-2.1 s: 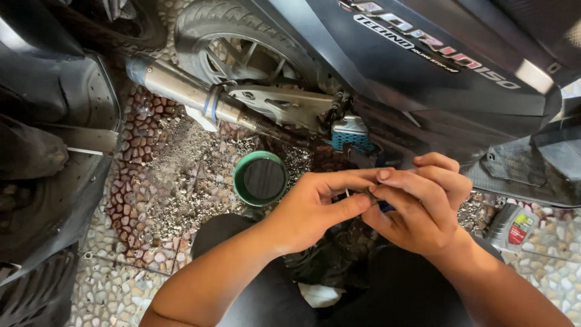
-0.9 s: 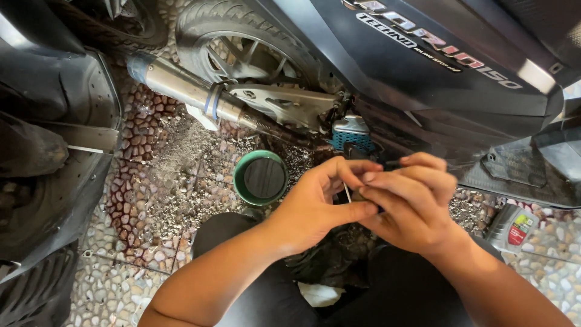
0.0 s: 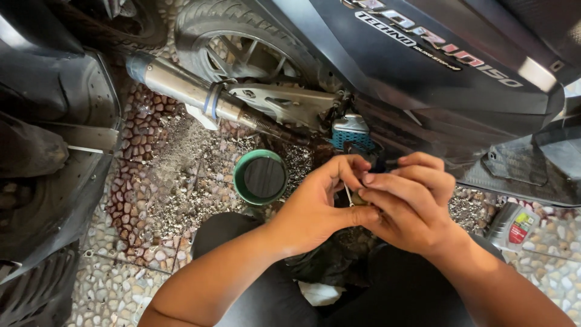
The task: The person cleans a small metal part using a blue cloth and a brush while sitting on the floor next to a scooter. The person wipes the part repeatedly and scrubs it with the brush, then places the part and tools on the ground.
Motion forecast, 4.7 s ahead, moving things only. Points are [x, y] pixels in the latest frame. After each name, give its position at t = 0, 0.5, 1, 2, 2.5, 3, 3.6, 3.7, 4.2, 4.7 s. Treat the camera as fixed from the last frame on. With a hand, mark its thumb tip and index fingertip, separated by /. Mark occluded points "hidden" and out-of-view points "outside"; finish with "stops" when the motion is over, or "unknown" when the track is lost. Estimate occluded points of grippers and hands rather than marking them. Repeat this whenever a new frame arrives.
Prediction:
small cylindrical metal part: [360, 197] [361, 199] [349, 172] [358, 189] [358, 183] [359, 181] [360, 179] [363, 180] [369, 187] [370, 192]
left hand: [372, 216]/[358, 189] [371, 219]/[367, 189] [349, 183]/[361, 163] [364, 207]/[361, 176] [355, 196]/[364, 173] [344, 181]/[368, 182] [348, 182]/[365, 178] [351, 183]/[365, 181] [362, 191]/[373, 192] [362, 194]/[373, 193]
right hand: [352, 206]/[361, 187] [359, 204]/[365, 190] [365, 194]/[372, 201] [392, 179]/[388, 178] [390, 182]/[385, 181] [392, 175]/[392, 166] [383, 177]/[379, 170] [387, 179]/[384, 169] [382, 184]/[373, 177] [381, 184]/[371, 179]

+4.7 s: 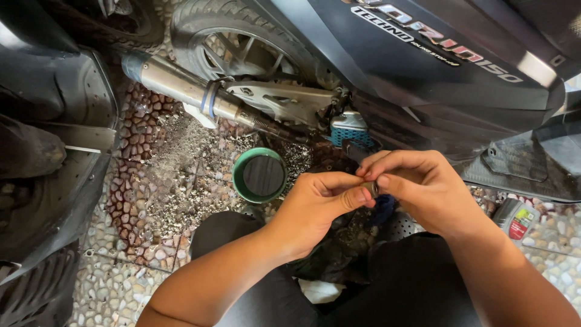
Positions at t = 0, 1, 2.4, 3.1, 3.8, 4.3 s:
small cylindrical metal part: [370, 190] [372, 193] [318, 176] [323, 187] [297, 166] [313, 173]
dark blue cloth: [384, 208] [384, 208] [384, 208] [368, 196] [365, 194] [348, 201]
left hand: [362, 192]/[373, 191] [364, 195]/[374, 194] [322, 188]/[319, 174] [328, 188]/[331, 176] [305, 172]/[302, 160] [317, 179]/[317, 168]
right hand: [381, 182]/[371, 177] [382, 181]/[373, 181] [341, 180]/[333, 167] [331, 198]/[331, 194] [372, 198]/[377, 197] [372, 183]/[360, 182]

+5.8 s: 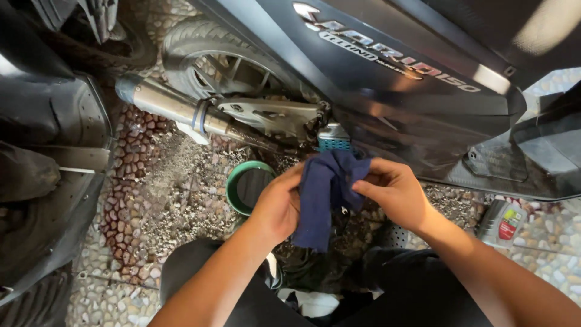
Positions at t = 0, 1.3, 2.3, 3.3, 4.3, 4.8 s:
dark blue cloth: [325, 193] [332, 195] [336, 190] [333, 184] [335, 184] [331, 187]
left hand: [305, 171]/[319, 160] [327, 199]/[327, 189] [335, 206]/[339, 183] [328, 204]/[326, 181] [329, 206]/[326, 187] [320, 185]/[327, 181]
right hand: [356, 187]/[349, 177] [350, 201]/[346, 188] [349, 194]/[354, 190] [346, 198]/[344, 185] [342, 194]/[336, 179] [346, 187]/[339, 174]

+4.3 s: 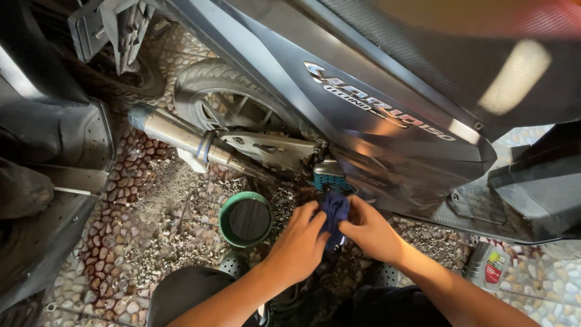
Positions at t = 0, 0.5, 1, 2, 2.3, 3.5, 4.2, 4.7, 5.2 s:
dark blue cloth: [334, 214] [330, 217] [333, 216] [329, 219] [335, 215] [335, 212] [331, 213] [340, 208] [332, 242]
left hand: [327, 236]/[325, 217] [319, 215]/[326, 212] [328, 228]/[329, 215] [319, 223]/[325, 206] [312, 214]/[316, 191] [331, 228]/[329, 214] [331, 230]/[334, 222] [331, 230]/[330, 215] [330, 236]/[327, 218]
right hand: [339, 225]/[334, 210] [344, 218]/[337, 205] [343, 221]/[334, 207] [342, 223]/[333, 205] [353, 211]/[347, 202] [344, 219]/[336, 213] [344, 234]/[335, 215] [352, 222]/[348, 210] [342, 228]/[333, 220]

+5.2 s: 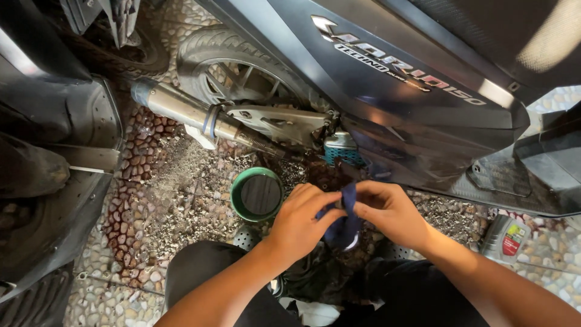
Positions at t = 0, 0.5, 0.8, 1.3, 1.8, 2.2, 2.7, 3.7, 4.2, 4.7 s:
dark blue cloth: [344, 220] [343, 221] [346, 218] [344, 227] [342, 222] [342, 220] [341, 225] [341, 225] [352, 227] [352, 229]
right hand: [355, 205]/[345, 197] [359, 191]/[346, 190] [356, 203]/[346, 199] [349, 213]/[343, 213] [354, 210]/[339, 203] [356, 202]/[351, 212] [353, 215]/[341, 214] [354, 211]/[344, 215] [355, 208]/[348, 216] [362, 205]/[343, 207]

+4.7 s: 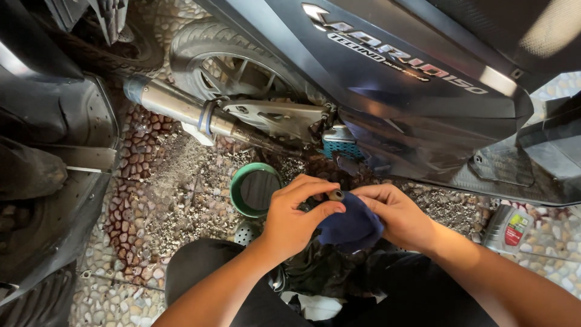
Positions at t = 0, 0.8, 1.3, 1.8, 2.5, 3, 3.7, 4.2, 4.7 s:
small cylindrical metal part: [337, 194] [344, 200] [345, 203] [347, 205] [349, 206] [348, 209] [348, 205] [345, 200] [346, 206]
left hand: [341, 210]/[337, 186] [344, 213]/[341, 192] [343, 213]/[343, 194] [343, 214]/[346, 195] [344, 215]/[348, 197] [344, 216]/[348, 199] [342, 213]/[347, 195] [340, 211]/[346, 188] [338, 215]/[346, 194]
right hand: [361, 200]/[342, 203] [357, 199]/[343, 204] [356, 204]/[345, 209] [357, 205]/[352, 213] [359, 207]/[359, 220] [354, 208]/[359, 219] [355, 205]/[355, 219] [354, 202]/[354, 216] [353, 207]/[347, 216]

